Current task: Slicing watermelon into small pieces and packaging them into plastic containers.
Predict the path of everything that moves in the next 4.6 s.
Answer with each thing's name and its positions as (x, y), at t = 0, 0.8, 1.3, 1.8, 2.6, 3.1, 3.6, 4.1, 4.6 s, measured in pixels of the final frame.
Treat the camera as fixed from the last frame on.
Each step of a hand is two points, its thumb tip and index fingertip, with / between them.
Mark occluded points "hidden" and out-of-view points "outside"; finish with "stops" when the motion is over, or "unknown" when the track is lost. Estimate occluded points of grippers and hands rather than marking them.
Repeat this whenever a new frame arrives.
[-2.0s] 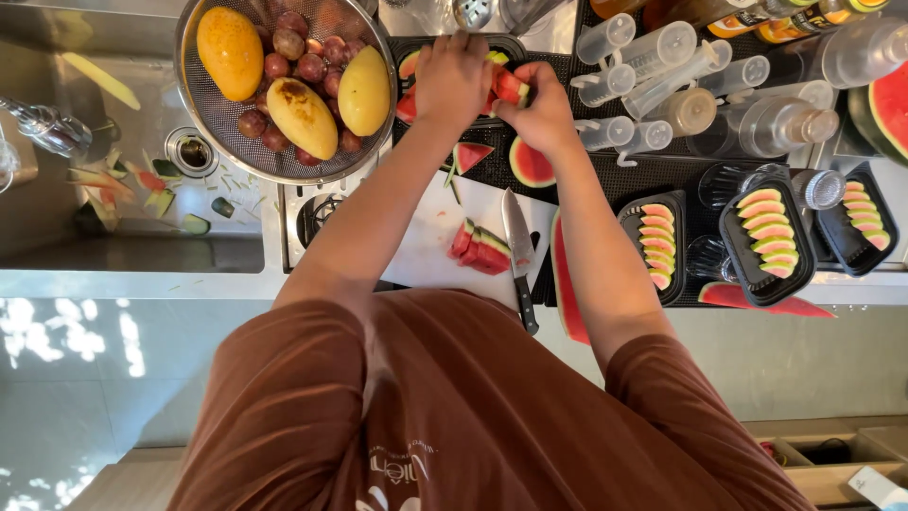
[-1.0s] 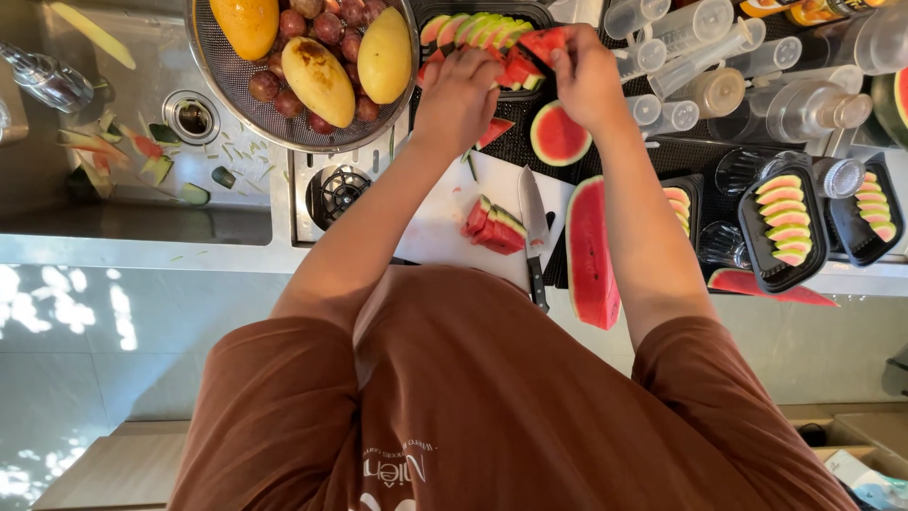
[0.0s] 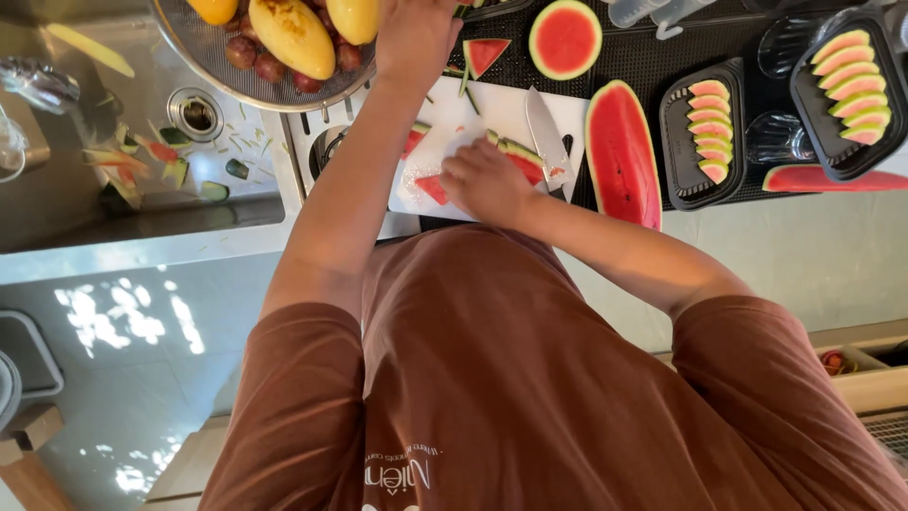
bunch of small watermelon slices: outside outside outside outside (443, 10) (455, 18) (436, 33) (425, 34) (419, 28)
left hand: (460, 24)/(446, 2) (465, 18)/outside (458, 19)/outside (453, 3)/outside (417, 71)/(411, 60) (428, 61)/(435, 64) (432, 57)/(415, 45) (433, 66)/(410, 35) (427, 52)/(404, 11)
right hand: (458, 187)/(454, 179) (497, 24)/outside (490, 16)/outside (491, 15)/outside (491, 27)/outside (505, 29)/outside (470, 49)/(465, 8) (440, 41)/(455, 29) (440, 23)/(458, 24)

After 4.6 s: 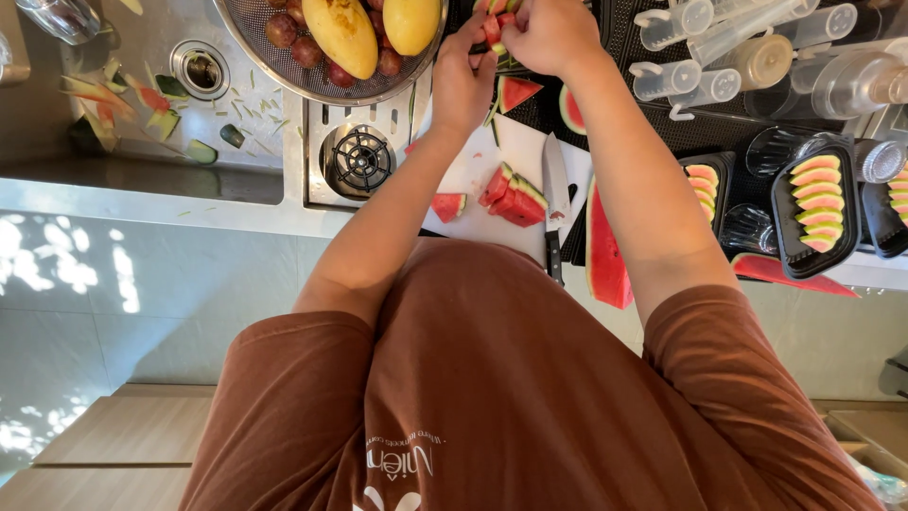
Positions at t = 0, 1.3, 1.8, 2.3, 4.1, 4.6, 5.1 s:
bunch of small watermelon slices: (498, 28) (519, 35) (521, 31) (529, 34) (538, 27) (548, 29) (549, 30)
right hand: (509, 30)/(524, 36) (533, 62)/(539, 30) (535, 38)/(541, 28) (533, 38)/(532, 20) unknown

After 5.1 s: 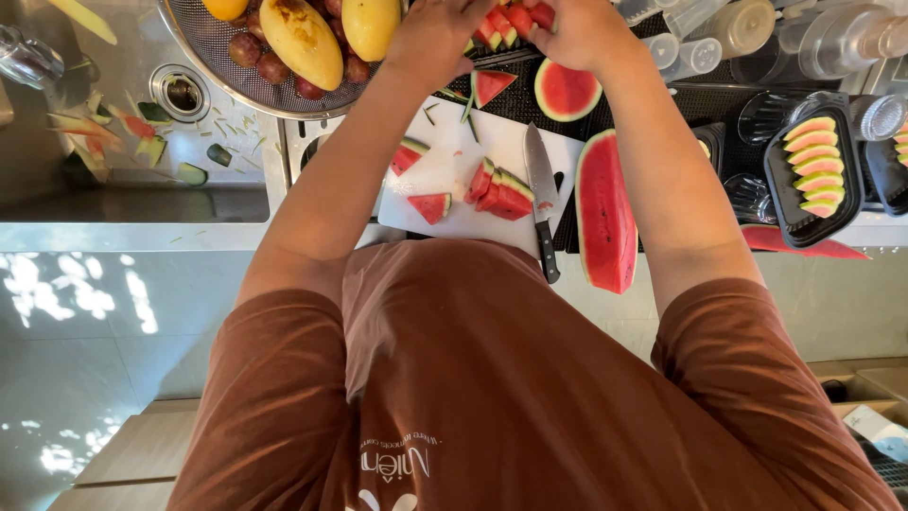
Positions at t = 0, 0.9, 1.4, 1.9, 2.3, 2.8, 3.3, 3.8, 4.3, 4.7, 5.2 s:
triangular watermelon wedge: (431, 207) (431, 207) (431, 207) (431, 207) (431, 207) (427, 193) (439, 196) (483, 152) (558, 58) outside outside
left hand: (465, 66)/outside (452, 50)/outside (414, 152)/(415, 122) (427, 166)/(423, 119) (426, 163)/(423, 121) (421, 214)/(421, 173) (437, 211)/(436, 179) (484, 167)/(483, 144) (524, 97)/(535, 44) outside outside
right hand: (531, 35)/(533, 3) (564, 24)/(543, 10) (538, 43)/(544, 19) unknown

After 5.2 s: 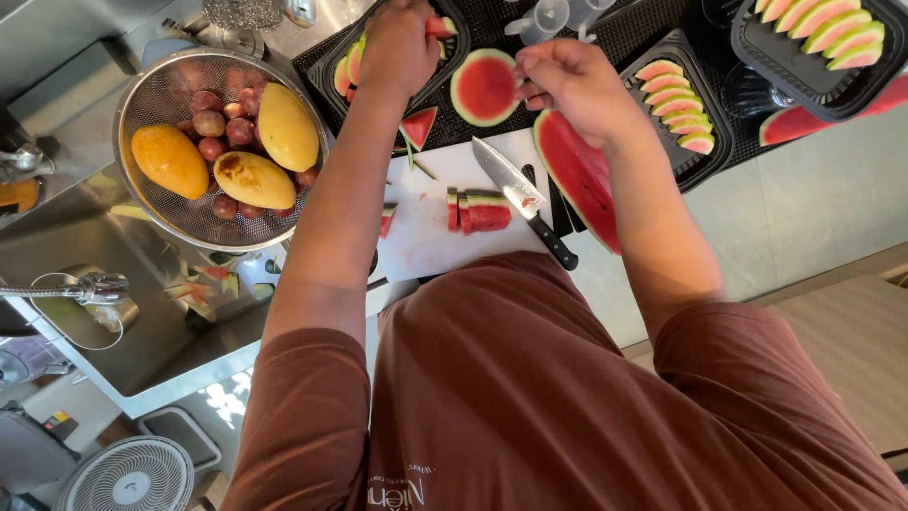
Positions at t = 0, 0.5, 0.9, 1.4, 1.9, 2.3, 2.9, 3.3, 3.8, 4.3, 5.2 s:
black plastic tray with guava slices: (390, 60) (390, 60) (390, 60) (402, 53) (404, 42) (399, 46) (394, 75) stops
bunch of small watermelon slices: (401, 57) (401, 57) (401, 57) (401, 57) (401, 57) (401, 57) (399, 44) (404, 44) (414, 44) (411, 64) (407, 99)
triangular watermelon wedge: (440, 27) (443, 28) (441, 20) (441, 20) (441, 20) (441, 20) (433, 26) (432, 31) (440, 67) stops
left hand: (429, 36)/(428, 20) (436, 34)/(439, 19) (393, 32)/(397, 14) (375, 160)/(362, 142) (381, 94)/(357, 80) (382, 91)/(340, 76) (422, 59)/(403, 14) (424, 61)/(411, 16) (420, 73)/(402, 19) (384, 241)/(355, 212) (504, 246)/(453, 194)
right hand: (529, 61)/(520, 62) (563, 84)/(551, 79) (537, 73)/(534, 67) (467, 10)/(468, 8) unknown

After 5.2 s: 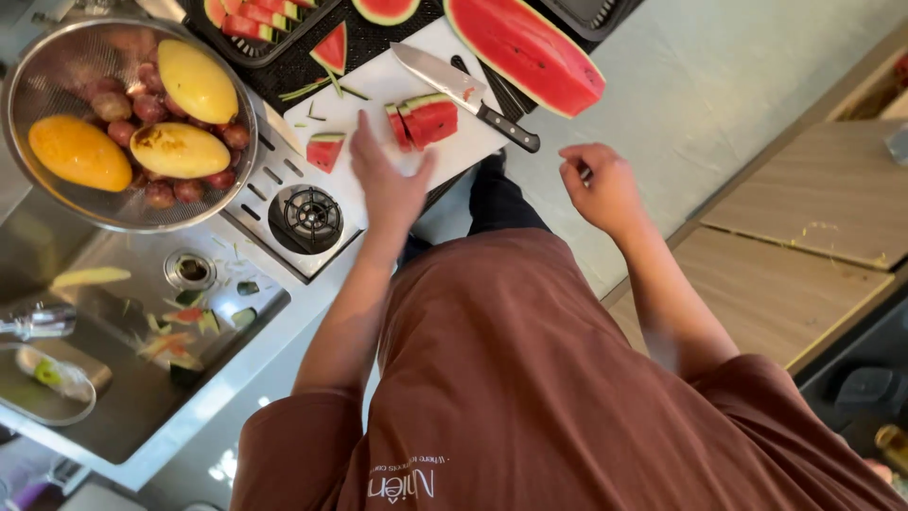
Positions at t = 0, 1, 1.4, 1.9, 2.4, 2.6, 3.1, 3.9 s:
stack of watermelon slices with rind: (421, 122) (428, 160) (487, 148) (590, 156) (598, 146) (587, 126) (618, 151) (637, 123)
black plastic tray with guava slices: (596, 11) (596, 11) (596, 11) (596, 11) (596, 11) (596, 11) (560, 27) outside
left hand: (429, 152)/(361, 112) (487, 140)/(414, 133) (539, 149)/(501, 87) (644, 157)/(723, 35) (668, 142)/(764, 20) (658, 70)/outside outside (490, 99)/(469, 85)
right hand: (567, 167)/(565, 156) (633, 94)/(622, 86) (618, 104)/(584, 121) (670, 74)/(616, 85) (690, 65)/(641, 64) (705, 58)/(638, 62) (724, 78)/(657, 90) (728, 41)/(661, 66)

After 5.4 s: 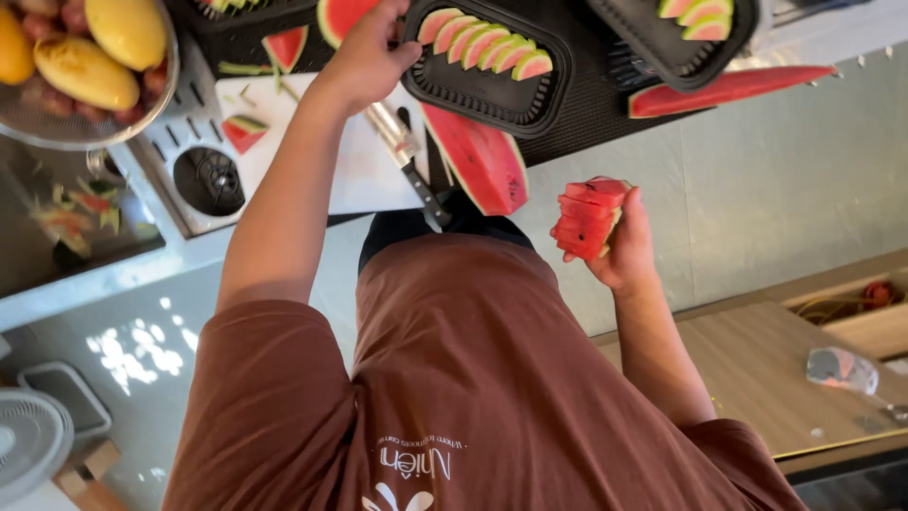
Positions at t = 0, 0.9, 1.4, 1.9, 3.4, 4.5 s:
stack of watermelon slices with rind: (590, 217) (372, 206) (371, 190) (366, 192) (368, 180) (370, 182)
black plastic tray with guava slices: (482, 62) (352, 142) stops
left hand: (417, 52)/(420, 16) (336, 198)/(314, 181) (355, 213)/(332, 175) (388, 231)/(340, 174) (386, 215)/(354, 162) (386, 218)/(354, 164)
right hand: (643, 189)/(582, 185) (393, 163)/(351, 178) (396, 155)/(354, 156) (395, 161)/(351, 156) (393, 155)/(358, 149) (389, 163)/(376, 155)

